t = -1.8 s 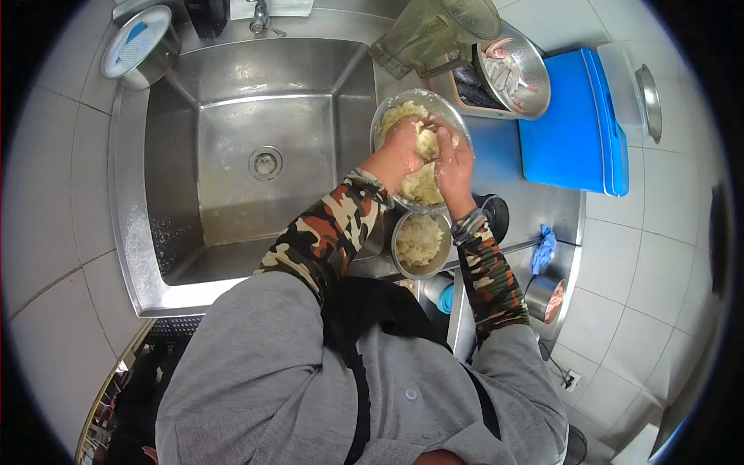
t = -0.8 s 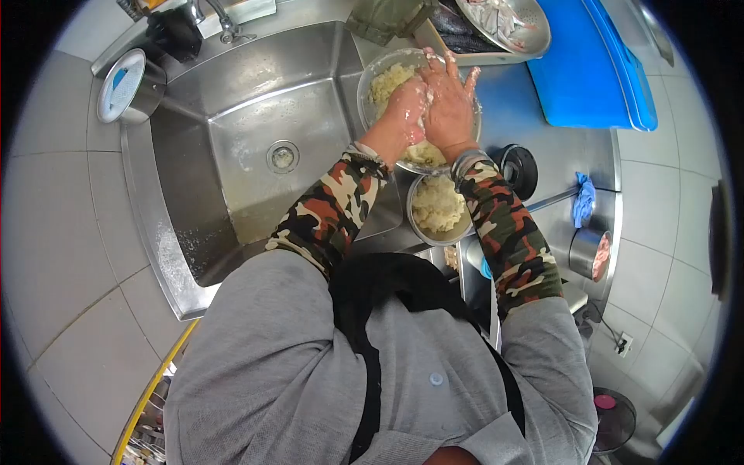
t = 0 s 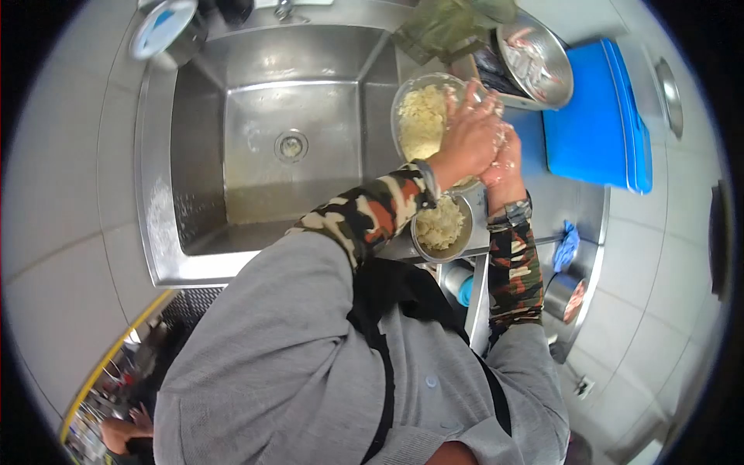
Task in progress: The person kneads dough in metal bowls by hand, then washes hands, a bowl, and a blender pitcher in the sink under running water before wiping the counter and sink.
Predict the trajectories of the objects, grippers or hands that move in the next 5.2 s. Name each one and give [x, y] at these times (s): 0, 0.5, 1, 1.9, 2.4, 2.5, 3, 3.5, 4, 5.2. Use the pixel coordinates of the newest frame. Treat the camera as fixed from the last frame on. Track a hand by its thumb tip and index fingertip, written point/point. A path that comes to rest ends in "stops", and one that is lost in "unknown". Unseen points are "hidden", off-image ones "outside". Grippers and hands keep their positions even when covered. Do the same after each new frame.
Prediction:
handful of pale yellow dough: hidden hidden hidden [471, 130] [463, 232] [462, 221] hidden hidden hidden hidden
handful of pale yellow dough: hidden hidden hidden hidden hidden hidden hidden [439, 137] [447, 124] [448, 126]
left hand: [499, 128]/[500, 104] [493, 130]/[491, 106] [498, 125]/[492, 98] [466, 127]/[480, 118] [456, 224]/[477, 214] [443, 233]/[465, 224] [453, 180]/[455, 163] [425, 134]/[428, 121] [434, 100]/[453, 108] [460, 97]/[480, 99]
right hand: [496, 118]/[476, 106] [495, 110]/[479, 101] [495, 105]/[480, 99] [470, 136]/[467, 134] [467, 241]/[474, 220] [465, 246]/[469, 226] [478, 211]/[484, 197] [448, 150]/[457, 145] [461, 135]/[463, 120] [456, 123]/[458, 106]

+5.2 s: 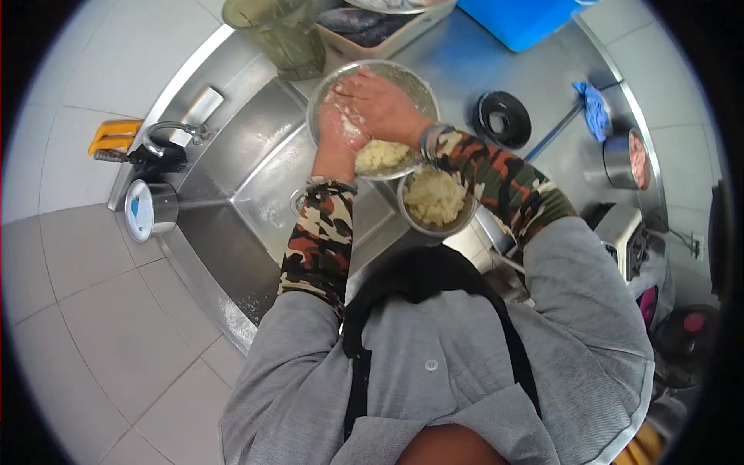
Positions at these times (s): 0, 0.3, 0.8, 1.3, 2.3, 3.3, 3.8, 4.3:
handful of pale yellow dough: [349, 117] [349, 125] [386, 111] hidden hidden [362, 112] [358, 127] [350, 118]
left hand: [340, 85]/[351, 72] [338, 86]/[356, 74] [374, 93]/[374, 88] [379, 87]/[370, 88] [371, 92]/[370, 90] [324, 97]/[343, 91] [342, 100]/[349, 91] [338, 86]/[349, 79]
right hand: [350, 111]/[338, 97] [354, 115]/[336, 96] [371, 94]/[363, 93] [391, 78]/[380, 79] [396, 84]/[386, 86] [353, 93]/[353, 91] [340, 120]/[334, 112] [336, 103]/[329, 95]

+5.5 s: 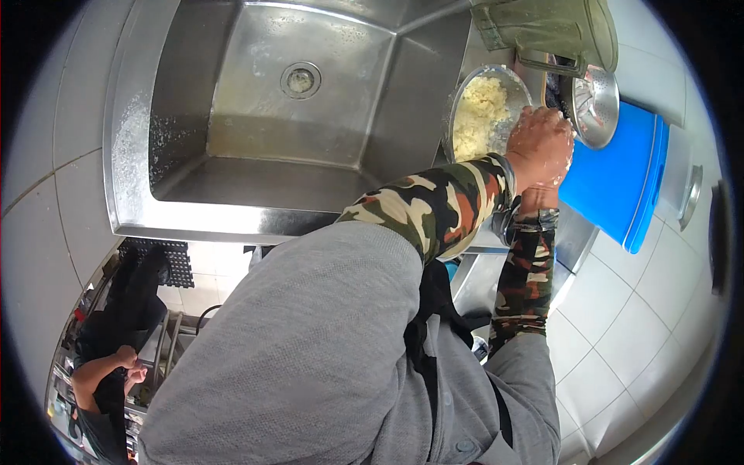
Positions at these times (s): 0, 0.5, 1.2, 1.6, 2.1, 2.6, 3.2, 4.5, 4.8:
handful of pale yellow dough: hidden hidden [507, 125] [514, 127] [508, 124] [486, 231] [480, 241] hidden hidden
left hand: [566, 138]/[562, 133] [566, 143]/[560, 139] [511, 97]/[529, 109] [512, 105]/[525, 111] [520, 95]/[526, 108] [500, 224]/[493, 226] [483, 232]/[490, 232] [516, 110]/[524, 127] [519, 108]/[534, 122]

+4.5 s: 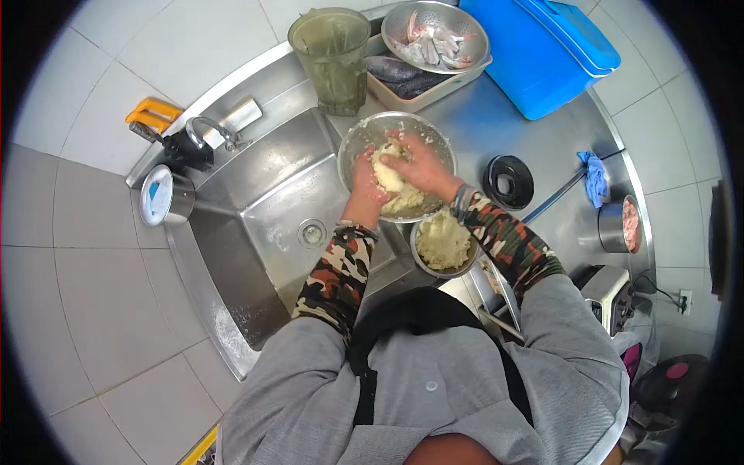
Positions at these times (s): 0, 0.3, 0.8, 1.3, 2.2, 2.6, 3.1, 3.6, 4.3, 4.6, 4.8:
handful of pale yellow dough: [387, 170] [377, 168] [377, 173] [382, 162] [379, 170] [373, 171] [379, 167] [383, 160] [403, 164] hidden hidden
left hand: [373, 146]/[394, 143] [373, 142]/[388, 136] [374, 141]/[384, 137] [371, 140]/[386, 134] [380, 142]/[393, 138] [386, 151]/[398, 144] [376, 134]/[390, 131] [383, 123]/[399, 129] [383, 130]/[398, 142] [422, 138]/[419, 139] [425, 144]/[420, 145]
right hand: [386, 157]/[389, 133] [374, 162]/[368, 151] [379, 168]/[370, 154] [371, 163]/[369, 148] [368, 149]/[370, 148] [372, 159]/[366, 151] [365, 141]/[369, 137] [380, 126]/[381, 123] [407, 137]/[384, 141] [412, 132]/[393, 135] [417, 141]/[399, 147]

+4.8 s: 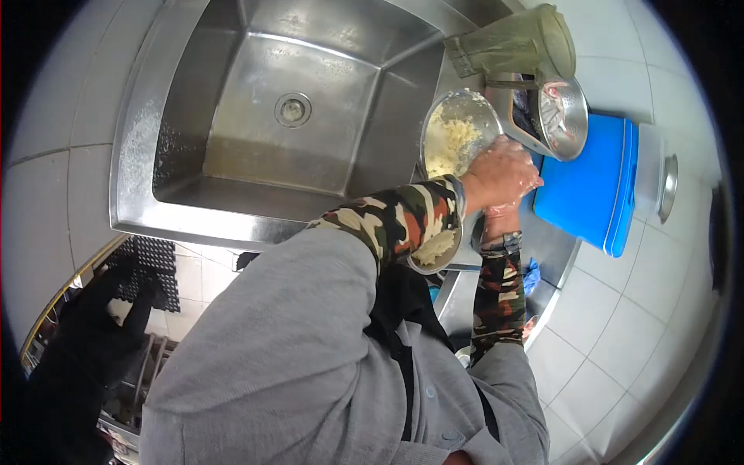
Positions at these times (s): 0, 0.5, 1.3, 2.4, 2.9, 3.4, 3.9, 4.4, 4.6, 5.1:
handful of pale yellow dough: hidden hidden [486, 150] [491, 148] [480, 163] [469, 178] [447, 244] [445, 242] [445, 242] hidden
left hand: [535, 187]/[525, 179] [541, 185]/[530, 178] [493, 112]/[498, 123] [502, 124]/[512, 132] [501, 138]/[509, 144] [490, 160]/[493, 171] [442, 261]/[456, 255] [474, 233]/[485, 235] [471, 150]/[482, 143] [436, 166]/[446, 142]
right hand: [513, 167]/[500, 155] [514, 164]/[498, 153] [508, 137]/[490, 128] [510, 145]/[517, 136] [502, 153]/[514, 134] [518, 169]/[510, 165] [516, 189]/[506, 180] [508, 170]/[502, 165] [485, 151]/[494, 141] [439, 172]/[463, 154]

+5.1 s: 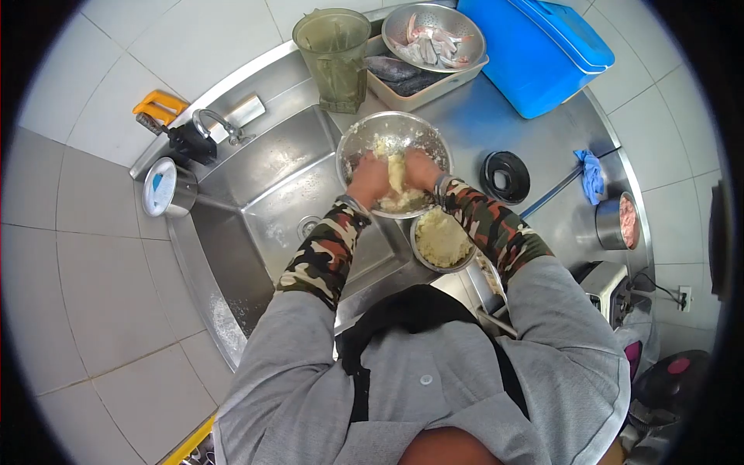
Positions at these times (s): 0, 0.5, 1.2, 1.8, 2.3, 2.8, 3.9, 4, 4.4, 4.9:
handful of pale yellow dough: [395, 172] [393, 168] [372, 165] [373, 170] [376, 167] [369, 167] [404, 155] hidden hidden hidden
left hand: [389, 188]/[381, 166] [388, 194]/[385, 173] [403, 165]/[401, 155] [394, 173]/[397, 158] [397, 156]/[401, 148] [369, 139]/[384, 131] [383, 130]/[392, 130] [406, 133]/[402, 135] [410, 134]/[404, 139] [400, 131]/[396, 136]
right hand: [403, 186]/[406, 156] [398, 190]/[391, 165] [372, 163]/[369, 154] [371, 160]/[368, 148] [373, 154]/[366, 147] [375, 153]/[365, 145] [395, 132]/[383, 139] [404, 132]/[393, 140] [409, 134]/[398, 145] [412, 134]/[400, 145]

